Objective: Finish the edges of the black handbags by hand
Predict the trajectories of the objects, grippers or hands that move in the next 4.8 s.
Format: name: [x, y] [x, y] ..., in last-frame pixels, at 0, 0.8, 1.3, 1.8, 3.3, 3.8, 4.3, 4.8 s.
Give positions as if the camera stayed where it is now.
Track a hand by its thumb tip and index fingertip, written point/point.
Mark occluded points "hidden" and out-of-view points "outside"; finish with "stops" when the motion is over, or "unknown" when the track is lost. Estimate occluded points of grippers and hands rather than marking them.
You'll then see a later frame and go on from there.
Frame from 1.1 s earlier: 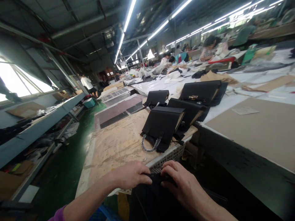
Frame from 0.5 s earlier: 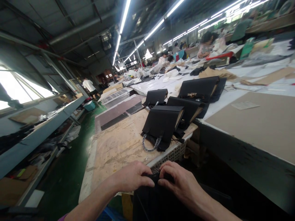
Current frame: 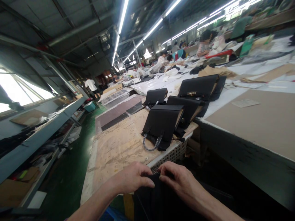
black handbag: [160, 201] [162, 194] hidden hidden [187, 210] [176, 205] [177, 209] [182, 210]
left hand: [154, 186]/[151, 187] [156, 186]/[156, 182] unknown
right hand: [163, 177]/[163, 180] [164, 177]/[165, 174] unknown

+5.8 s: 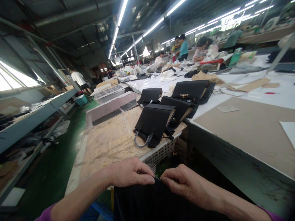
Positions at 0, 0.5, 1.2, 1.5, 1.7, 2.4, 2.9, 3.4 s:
black handbag: [157, 201] [163, 206] [165, 211] [167, 210] [171, 214] outside [186, 218] [191, 218]
left hand: [154, 182]/[153, 188] [159, 185]/[147, 190] [162, 188]/[159, 194] [166, 187]/[169, 189] [179, 194]/[181, 198] [193, 201]/[178, 205] [190, 196]/[191, 201] [195, 201]/[199, 202]
right hand: [165, 183]/[176, 193] [168, 188]/[181, 200] [180, 192]/[187, 206] [201, 206]/[195, 214] [200, 207]/[190, 209] [196, 207]/outside [212, 211]/[196, 203] [209, 206]/[194, 197]

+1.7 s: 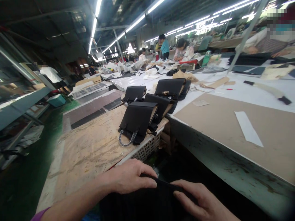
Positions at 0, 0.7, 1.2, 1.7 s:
black handbag: [148, 204] [155, 209] [162, 204] [166, 203]
left hand: [156, 184]/[158, 187] [168, 188]/[156, 194] [166, 184]/[167, 188] [171, 187]/[173, 187]
right hand: [173, 192]/[166, 195] [170, 192]/[181, 209] [181, 193]/[171, 189] [180, 188]/[170, 184]

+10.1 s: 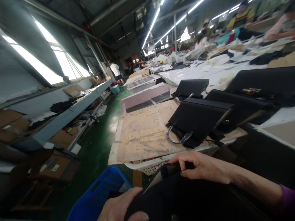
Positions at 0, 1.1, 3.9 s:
black handbag: [184, 200] [173, 211] outside
right hand: [183, 173]/[188, 175] [163, 189]/[164, 185] [161, 180]/[154, 177]

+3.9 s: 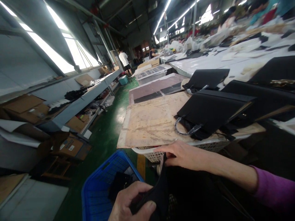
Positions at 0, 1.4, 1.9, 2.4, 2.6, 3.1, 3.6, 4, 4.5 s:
black handbag: [184, 198] hidden hidden [210, 184] [198, 180] [187, 177] [188, 179] [186, 177] [183, 179]
right hand: [168, 163]/[160, 160] [202, 133]/[197, 137] unknown

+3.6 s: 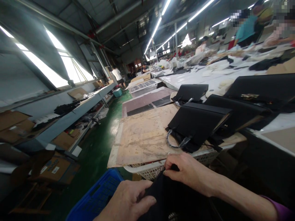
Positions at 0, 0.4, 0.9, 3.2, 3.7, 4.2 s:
black handbag: [177, 201] [176, 198] [173, 201] [201, 210] [208, 206] [223, 214]
left hand: [154, 198]/[155, 203] [158, 185]/[158, 184] [159, 175]/[157, 185] [162, 183]/[164, 178] [174, 193]/[184, 170] [201, 185]/[197, 184]

